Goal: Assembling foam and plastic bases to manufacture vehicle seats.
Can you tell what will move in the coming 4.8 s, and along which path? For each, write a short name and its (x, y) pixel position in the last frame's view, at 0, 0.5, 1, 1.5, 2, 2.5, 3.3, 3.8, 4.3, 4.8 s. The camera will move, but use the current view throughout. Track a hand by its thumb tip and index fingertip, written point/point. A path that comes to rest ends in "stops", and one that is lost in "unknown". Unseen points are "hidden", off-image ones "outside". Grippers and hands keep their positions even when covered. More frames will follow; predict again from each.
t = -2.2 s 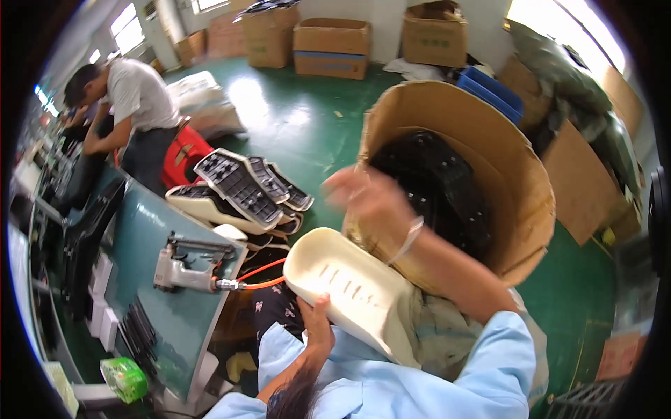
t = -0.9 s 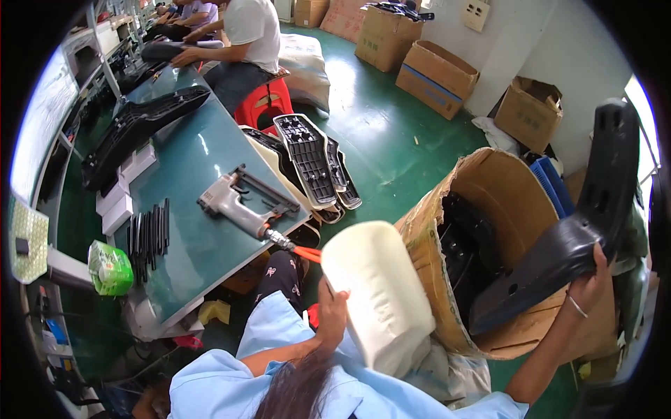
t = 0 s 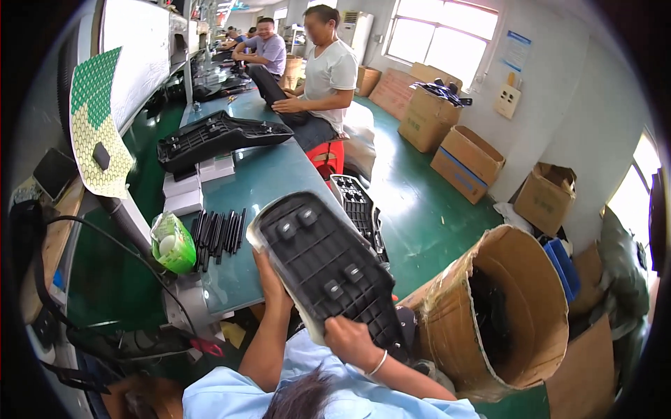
cream foam seat pad: (312, 323) (341, 255) (350, 269) (362, 217) (362, 199) (373, 201) (426, 220) (430, 215) (440, 210) (455, 188)
black plastic seat base: (333, 278) (329, 273) (339, 291) (364, 247) (369, 230) (375, 226) (397, 242) (397, 237) (403, 225) (411, 201)
left hand: (260, 251)/(268, 240) (256, 253)/(275, 244) (276, 240)/(294, 237) (269, 174)/(288, 172) (297, 170)/(314, 166) (298, 166)/(321, 166) (378, 216)/(364, 195) (373, 213)/(367, 203) (364, 205)/(382, 209) (356, 181)/(367, 174)
right hand: (329, 329)/(334, 330) (322, 330)/(324, 325) (356, 348)/(366, 323) (419, 334)/(432, 303) (416, 307)/(432, 293) (432, 317)/(422, 289) (408, 334)/(417, 308) (412, 311)/(419, 300) (424, 279)/(432, 277) (429, 253)/(436, 251)

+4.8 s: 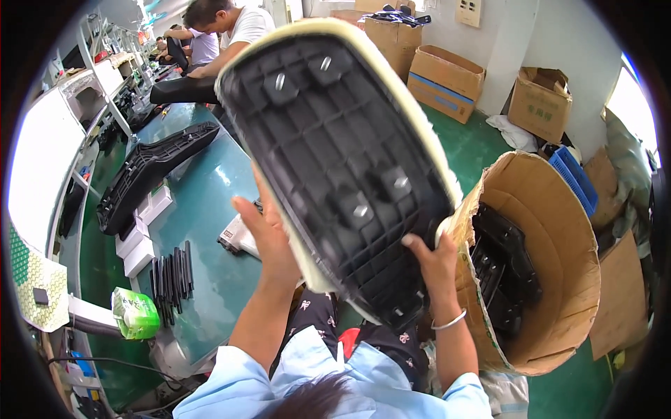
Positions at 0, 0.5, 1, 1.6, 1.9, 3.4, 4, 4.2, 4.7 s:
cream foam seat pad: (421, 131) (385, 177) (314, 162) (296, 164) (300, 164) (400, 223) stops
black plastic seat base: (346, 183) (384, 182) (299, 189) (286, 194) (290, 193) (302, 193) stops
left hand: (237, 199)/(275, 165) (249, 249)/(242, 236) (249, 280)/(230, 271) (255, 280)/(234, 274) (253, 276)/(238, 276) (392, 323)/(394, 323) (397, 331)/(393, 336) (401, 336)/(395, 341) (400, 332)/(393, 334)
right hand: (405, 236)/(417, 226) (407, 186)/(410, 186) (314, 176)/(326, 178) (307, 191)/(319, 185) (309, 190)/(320, 180) (434, 391)/(435, 388) (404, 403)/(401, 398) (418, 378)/(413, 373) (407, 372)/(402, 365)

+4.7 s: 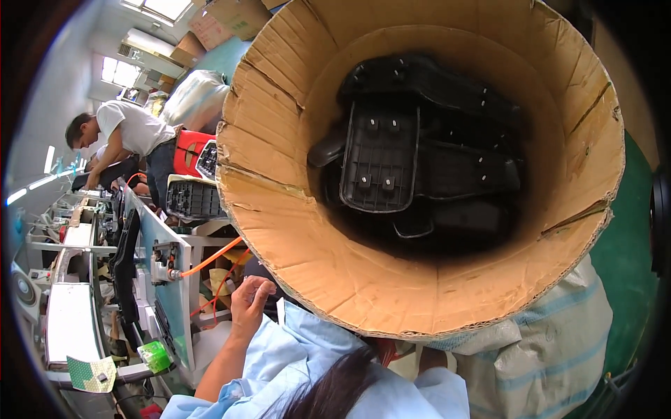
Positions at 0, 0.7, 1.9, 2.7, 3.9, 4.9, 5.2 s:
cream foam seat pad: (409, 365) (413, 368) (246, 235) (243, 233) (159, 242) (122, 133) (156, 154)
black plastic seat base: (430, 86) (430, 86) (356, 76) (412, 93) (183, 271) (146, 168) (175, 181)
left hand: (268, 284)/(270, 288) (274, 286)/(279, 288) (217, 250)/(239, 237) (216, 251)/(237, 236) (177, 289)/(189, 267) (129, 284)/(137, 262) (160, 295)/(165, 289)
right hand: (396, 297)/(389, 291) (401, 340)/(395, 333) (359, 62)/(353, 43) (370, 50)/(388, 45) (202, 317)/(185, 305) (161, 161)/(163, 145) (182, 166)/(182, 161)

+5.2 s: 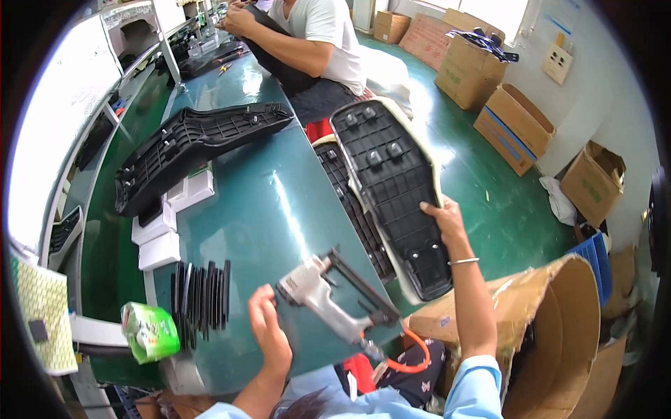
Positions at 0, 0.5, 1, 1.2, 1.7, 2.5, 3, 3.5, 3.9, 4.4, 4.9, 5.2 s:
cream foam seat pad: (419, 152) (365, 151) (363, 153) (352, 154) (360, 162) stops
black plastic seat base: (396, 197) (357, 181) (357, 176) (347, 179) stops
seat with black vinyl cover: (192, 145) (192, 145) (192, 145) (192, 145) (190, 144) (203, 151) (259, 212) (215, 393) outside outside outside outside
left hand: (267, 303)/(272, 293) (265, 322)/(278, 316) (266, 307)/(278, 303) (265, 305)/(276, 301) (270, 305)/(279, 300) (252, 290)/(263, 286) (180, 316)/(194, 258) (144, 405)/(150, 360) outside unknown
right hand: (423, 206)/(424, 198) (371, 197)/(372, 191) (369, 200)/(385, 186) (362, 193)/(381, 177) (223, 129)/(231, 153) (237, 162)/(236, 160) (330, 275)/(337, 274) outside outside/(324, 396) (289, 413)/(273, 392) outside/(198, 415) (215, 407)/(205, 402)

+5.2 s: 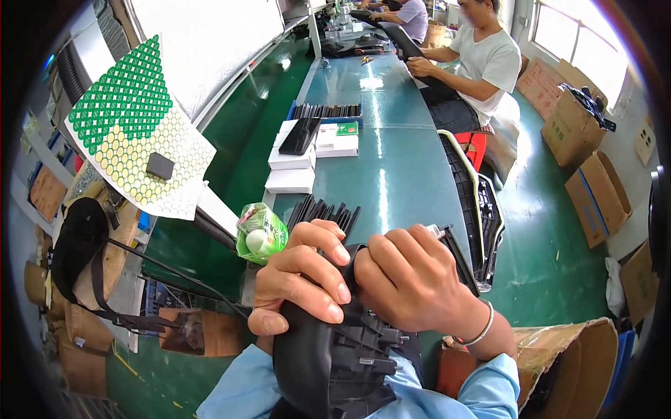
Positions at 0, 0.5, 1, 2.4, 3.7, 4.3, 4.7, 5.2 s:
seat with black vinyl cover: (335, 340) (328, 341) (300, 340) (292, 339) (301, 347) (300, 341) stops
left hand: (273, 330)/(335, 319) (271, 328)/(330, 318) (255, 322)/(309, 317) (288, 305)/(318, 322) (261, 304)/(296, 307) stops
right hand: (364, 279)/(371, 264) (370, 285)/(369, 270) (379, 282)/(372, 273) (348, 330)/(344, 318) (351, 305)/(356, 296) (359, 318)/(352, 309) (341, 307)/(341, 291) (340, 287)/(342, 279)

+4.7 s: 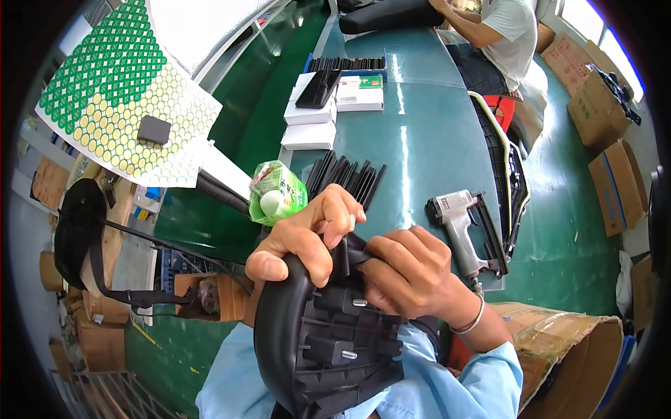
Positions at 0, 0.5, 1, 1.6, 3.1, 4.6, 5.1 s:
seat with black vinyl cover: (325, 330) (323, 332) (323, 330) (321, 333) (331, 337) (335, 339) (337, 335)
left hand: (272, 284)/(315, 287) (273, 286)/(321, 287) (278, 301)/(320, 303) (284, 303)/(331, 306) (283, 305)/(319, 288) (286, 304)/(323, 282) (287, 315)/(330, 303)
right hand: (368, 282)/(370, 264) (370, 260)/(373, 252) (382, 297)/(389, 286) (385, 268)/(380, 266) (377, 287)/(389, 279) (389, 273)/(402, 272) (383, 328)/(398, 313)

